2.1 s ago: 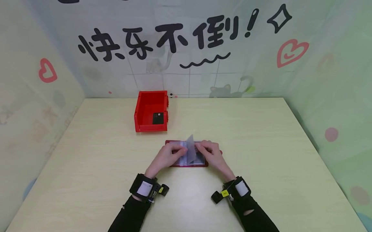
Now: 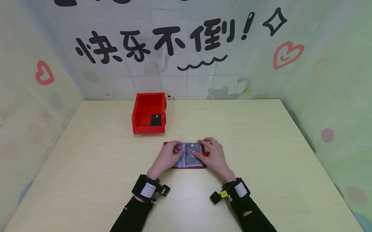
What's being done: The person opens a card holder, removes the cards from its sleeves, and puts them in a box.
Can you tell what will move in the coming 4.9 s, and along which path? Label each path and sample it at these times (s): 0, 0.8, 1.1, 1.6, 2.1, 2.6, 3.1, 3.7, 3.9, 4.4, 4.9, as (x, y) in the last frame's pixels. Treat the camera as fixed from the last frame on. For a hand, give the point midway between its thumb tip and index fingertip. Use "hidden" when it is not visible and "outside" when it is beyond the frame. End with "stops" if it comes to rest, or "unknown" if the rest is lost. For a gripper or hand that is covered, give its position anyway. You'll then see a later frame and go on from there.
black VIP card: (194, 154) (194, 154) (194, 154) (191, 155) (190, 155) (190, 155) (188, 155) (183, 155) (178, 154) (173, 151) (164, 141)
left hand: (181, 147) (181, 150) (181, 150) (181, 149) (182, 150) (182, 149) (181, 150) (179, 148) (175, 146) (172, 145) (162, 134)

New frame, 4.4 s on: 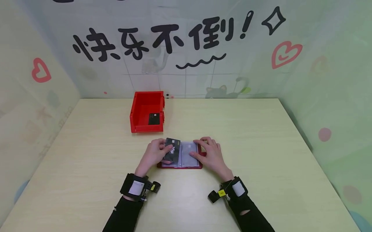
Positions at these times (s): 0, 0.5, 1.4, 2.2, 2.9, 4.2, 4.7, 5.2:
black VIP card: (171, 150) (163, 140) (151, 118) (153, 115) (154, 117) stops
left hand: (170, 144) (160, 133) (146, 115) (150, 113) (154, 119) (157, 117) (174, 141) (178, 148)

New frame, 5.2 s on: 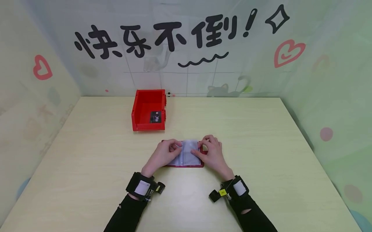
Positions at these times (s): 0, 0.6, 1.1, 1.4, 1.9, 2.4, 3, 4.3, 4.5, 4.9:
left hand: (180, 147) (182, 149) (185, 149) (185, 147) (178, 147) (170, 145) (171, 146) (182, 147) stops

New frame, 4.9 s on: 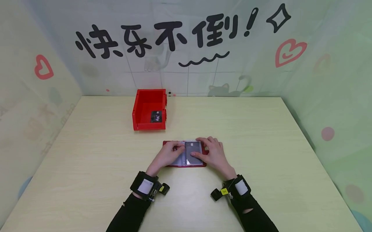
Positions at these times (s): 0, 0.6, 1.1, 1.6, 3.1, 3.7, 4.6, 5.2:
plain black chip card: (194, 153) (192, 153) (191, 153) (188, 153) (165, 133) (153, 122) (153, 111) (156, 114)
left hand: (182, 147) (184, 150) (183, 151) (182, 151) (159, 129) (147, 118) (147, 109) (152, 112)

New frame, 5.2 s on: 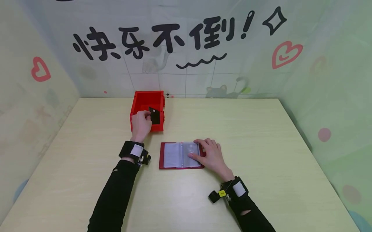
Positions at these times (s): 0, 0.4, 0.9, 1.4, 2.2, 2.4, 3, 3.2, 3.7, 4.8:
left hand: (150, 114) (151, 118) (153, 124) (153, 119) (170, 141) (173, 145) (176, 152) (176, 153) (178, 152) (175, 146)

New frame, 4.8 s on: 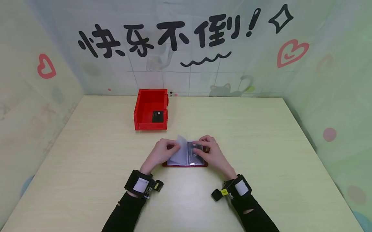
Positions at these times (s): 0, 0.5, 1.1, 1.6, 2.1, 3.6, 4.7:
black VIP card: (196, 153) (196, 153) (196, 153) (196, 153) (196, 153) (191, 153) (180, 151)

